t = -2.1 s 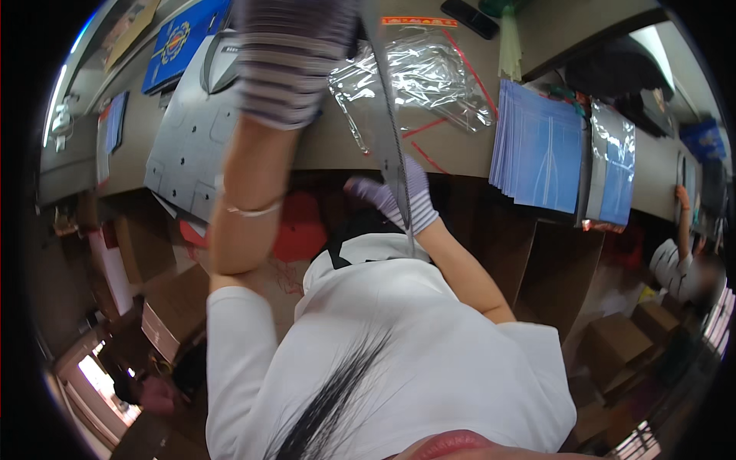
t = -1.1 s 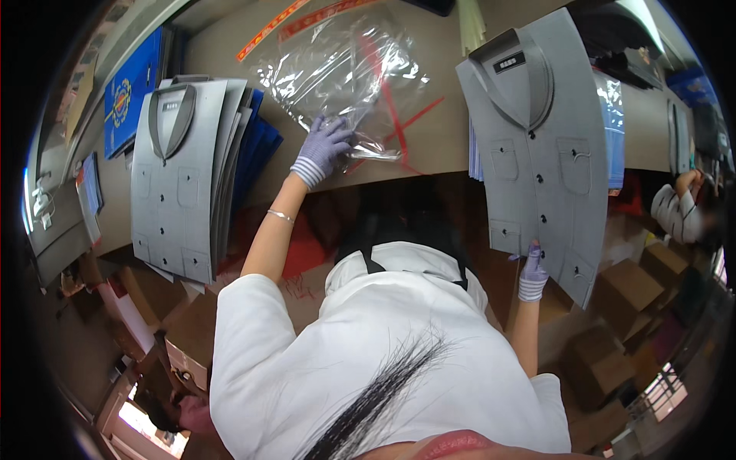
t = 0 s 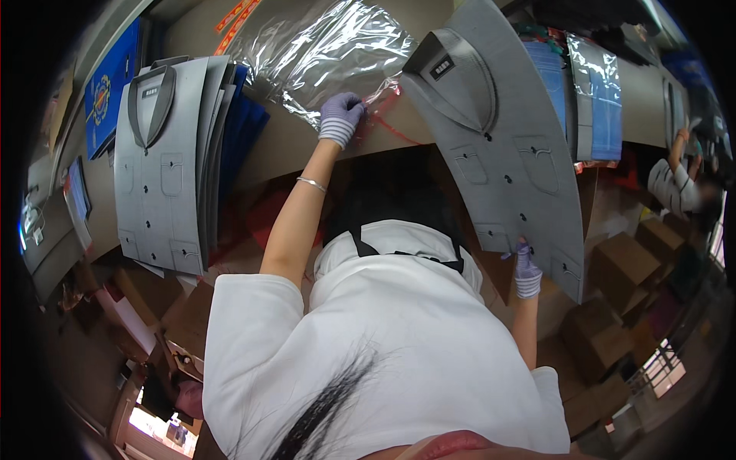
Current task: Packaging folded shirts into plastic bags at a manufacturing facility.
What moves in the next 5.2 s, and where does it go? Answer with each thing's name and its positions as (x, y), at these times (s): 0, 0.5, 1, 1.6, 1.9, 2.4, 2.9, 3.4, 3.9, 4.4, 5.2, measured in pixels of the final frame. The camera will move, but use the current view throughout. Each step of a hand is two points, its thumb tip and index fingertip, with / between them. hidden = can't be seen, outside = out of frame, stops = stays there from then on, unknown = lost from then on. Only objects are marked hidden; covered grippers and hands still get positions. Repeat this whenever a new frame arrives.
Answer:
gray paper shirt: (506, 155) (454, 141) (466, 183) (429, 176) (447, 157) (455, 160) (450, 156) (452, 139) (393, 122) (384, 112) (384, 130)
clear plastic bag with orange header: (322, 55) (310, 48) (327, 59) (323, 69) (324, 72) (324, 72) (325, 76) (341, 67) (328, 46) (350, 43) (371, 69)
thin red peel-off strip: (385, 94) (312, 71) (360, 74) (367, 86) (373, 100) (373, 98) (375, 89) (411, 88) (379, 73) (379, 95) (384, 132)
left hand: (359, 104)/(358, 102) (289, 78)/(286, 75) (319, 93)/(312, 93) (341, 112)/(322, 114) (321, 133)/(314, 134) (320, 144)/(313, 140) (325, 147)/(319, 144) (343, 142)/(339, 140) (322, 87)/(314, 95) (305, 99)/(308, 99) (301, 125)/(303, 129)
right hand: (519, 242)/(524, 232) (497, 220)/(498, 215) (554, 220)/(549, 211) (506, 207)/(502, 202) (514, 217)/(510, 206) (509, 225)/(508, 207) (496, 224)/(497, 210) (483, 212)/(482, 206) (454, 91)/(451, 89) (440, 63)/(442, 64) (468, 123)/(469, 116)

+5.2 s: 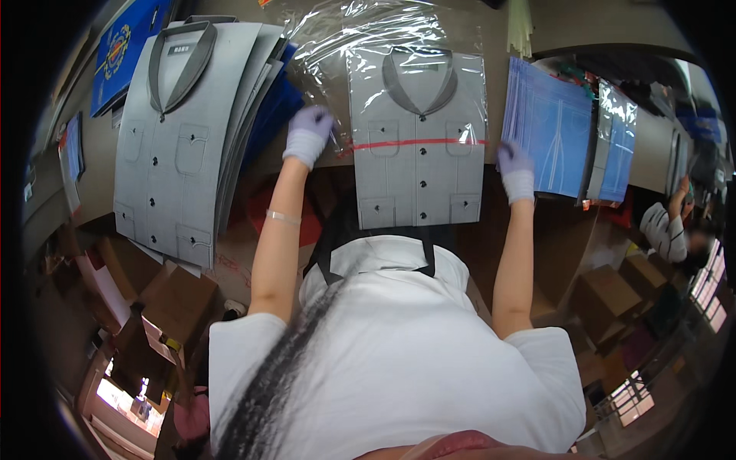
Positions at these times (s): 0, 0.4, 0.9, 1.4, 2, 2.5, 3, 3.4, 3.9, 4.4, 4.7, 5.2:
gray paper shirt: (419, 140) (421, 127) (426, 124) (428, 129) (437, 69) (414, 72) (405, 109) stops
clear plastic bag with orange header: (414, 75) (418, 65) (425, 72) (429, 123) (438, 71) (417, 73) (419, 62) (437, 107) (409, 111) (407, 114) (399, 111) (405, 114)
blue paper jeans: (554, 132) (554, 132) (554, 132) (554, 132) (554, 132) (548, 137) (482, 192) (447, 104) (392, 108) stops
thin red peel-off strip: (416, 141) (419, 138) (421, 142) (415, 220) (429, 181) (441, 146) (469, 159) (496, 172) (422, 183) (434, 178) (406, 179) (430, 173)
left hand: (334, 119)/(334, 123) (351, 93)/(347, 95) (356, 73)/(350, 67) (363, 201)/(366, 199) (407, 206)/(414, 203) (418, 122)/(420, 113) (435, 101)/(433, 97) (436, 148)/(437, 142) (348, 162)/(357, 169) (352, 174)/(355, 175) (334, 169)/(342, 175) (343, 172)/(345, 172)
right hand: (498, 147)/(499, 141) (483, 101)/(485, 98) (492, 130)/(492, 122) (472, 215)/(470, 207) (433, 166)/(417, 155) (535, 173)/(526, 180) (470, 246)/(466, 247) (434, 161)/(427, 151) (410, 200)/(409, 193) (379, 197)/(382, 188) (508, 208)/(512, 202) (354, 188)/(356, 178)

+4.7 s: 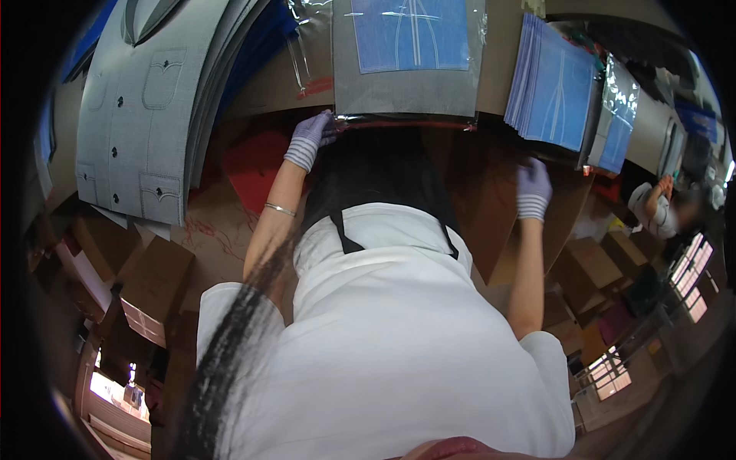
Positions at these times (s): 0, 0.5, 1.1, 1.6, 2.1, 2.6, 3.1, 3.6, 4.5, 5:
gray paper shirt: (407, 52) (407, 52) (407, 52) (407, 52) (407, 52) (407, 52) (412, 14) (659, 170) (611, 114) (618, 129)
gray paper shirt: (136, 98) (136, 98) (136, 98) (136, 98) (136, 98) (136, 98) (136, 98) (136, 98) (141, 89) (277, 101)
clear plastic bag with orange header: (407, 52) (412, 56) (406, 59) (404, 57) (403, 46) (394, 43) (416, 13) (655, 165) (611, 114) (618, 129)
blue paper jeans: (412, 32) (412, 32) (412, 32) (412, 32) (412, 32) (412, 32) outside (662, 162) hidden hidden
thin red peel-off strip: (408, 125) (435, 120) (433, 122) (521, 173) hidden hidden hidden hidden hidden hidden
left hand: (328, 110)/(336, 117) (337, 115)/(338, 116) (337, 112)/(336, 115) (330, 109)/(340, 120) (325, 104)/(345, 106) (301, 85)/(333, 72) (290, 70)/(308, 55) (280, 76)/(300, 61) (239, 25)/(213, 7) unknown
right hand: (516, 165)/(521, 159) (351, 130)/(354, 120) (349, 125)/(351, 114) (543, 222)/(552, 222) (458, 138)/(463, 131) (423, 142)/(418, 134) (465, 40)/(477, 44) (662, 210)/(666, 203) (596, 114)/(603, 104) (423, 155)/(463, 84)

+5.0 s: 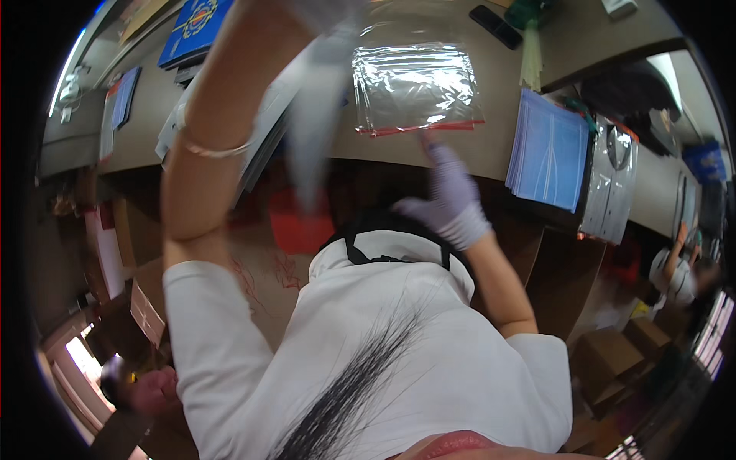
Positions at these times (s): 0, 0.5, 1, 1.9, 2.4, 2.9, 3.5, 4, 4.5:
gray paper shirt: (316, 115) (529, 157) (541, 157) (512, 193) (470, 163) (460, 181) (476, 172) (440, 155) (445, 141)
clear plastic bag with orange header: (414, 75) (406, 78) (401, 71) (405, 62) (404, 71) (401, 81) (410, 90) (416, 76) (440, 90)
thin red peel-off strip: (420, 128) (444, 124) (433, 97) (429, 67) (426, 100) (419, 112) (449, 121) (440, 119) (442, 146)
left hand: outside (406, 126)/(406, 118) (399, 104)/(395, 103) (386, 76)/(380, 73) (378, 123)/(378, 111) (367, 130)/(363, 126) (391, 147)/(387, 144) (386, 108)/(386, 104) (386, 126)/(383, 126)
right hand: (413, 188)/(439, 133) (534, 233)/(534, 225) (523, 232)/(523, 227) (559, 268)/(557, 251) (521, 223)/(522, 214) (508, 243)/(512, 225) (501, 242)/(504, 230) (491, 163)/(487, 163) (505, 133)/(505, 130)

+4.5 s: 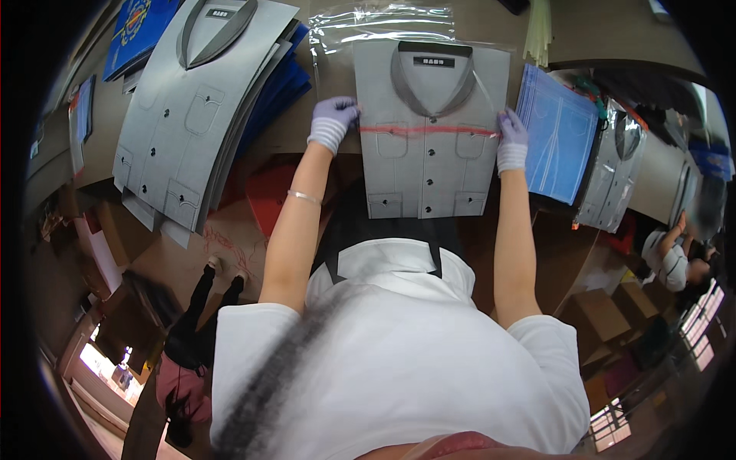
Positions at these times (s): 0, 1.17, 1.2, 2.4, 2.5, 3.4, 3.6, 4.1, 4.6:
gray paper shirt: (430, 132) (443, 77) (443, 77) (450, 114) (427, 106) (375, 129) (375, 129) (375, 129) (475, 104)
clear plastic bag with orange header: (425, 69) (441, 76) (446, 79) (446, 99) (429, 94) (414, 111) (402, 108) (396, 92) (467, 91)
blue paper jeans: (558, 138) (558, 138) (558, 138) (440, 90) (411, 78) (371, 107) (371, 107) (371, 107) (453, 66)
thin red peel-off strip: (428, 130) (466, 165) (466, 165) (493, 170) (487, 170) (440, 169) (491, 186) (411, 160) hidden
left hand: (360, 109)/(358, 106) (407, 186)/(408, 181) (413, 173)/(413, 167) (438, 148)/(439, 141) (422, 141)/(421, 135) (352, 158)/(356, 159) (345, 153)/(352, 158) (308, 130)/(346, 123) (298, 120)/(329, 108)
right hand: (503, 114)/(502, 108) (505, 194)/(502, 190) (526, 196)/(520, 196) (428, 142)/(429, 137) (420, 137)/(418, 136) (364, 175)/(367, 166) (537, 225)/(541, 226) (428, 153)/(421, 150) (508, 135)/(513, 121)

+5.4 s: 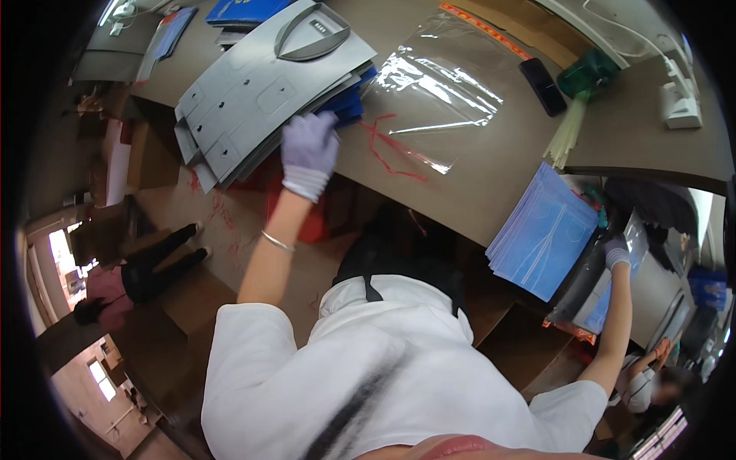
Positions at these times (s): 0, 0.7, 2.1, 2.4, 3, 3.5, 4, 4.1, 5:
gray paper shirt: (607, 276) (596, 248) stops
gray paper shirt: (265, 90) (255, 109) (471, 225) (496, 255) (444, 219) (451, 205) (460, 206) (457, 200) (421, 186)
clear plastic bag with orange header: (607, 276) (597, 249) stops
clear plastic bag with orange header: (443, 92) (443, 92) (403, 80) (403, 81) (400, 97) (397, 102) (413, 109) (413, 105) (432, 107)
blue paper jeans: (609, 287) (601, 257) stops
left hand: (329, 140)/(328, 126) (301, 66)/(313, 12) (415, 82)/(415, 81) (404, 105)/(404, 101) (368, 154)/(363, 135) (366, 153)/(360, 140) (376, 169)/(376, 164) (379, 166)/(378, 164) (364, 139)/(364, 140)
right hand: (611, 236)/(611, 235) (380, 236)/(388, 199) (467, 299)/(467, 296) (526, 331)/(532, 315) (482, 283)/(483, 271) (478, 277)/(482, 264) (473, 277)/(473, 266) (465, 274)/(464, 264) (488, 160)/(487, 157)

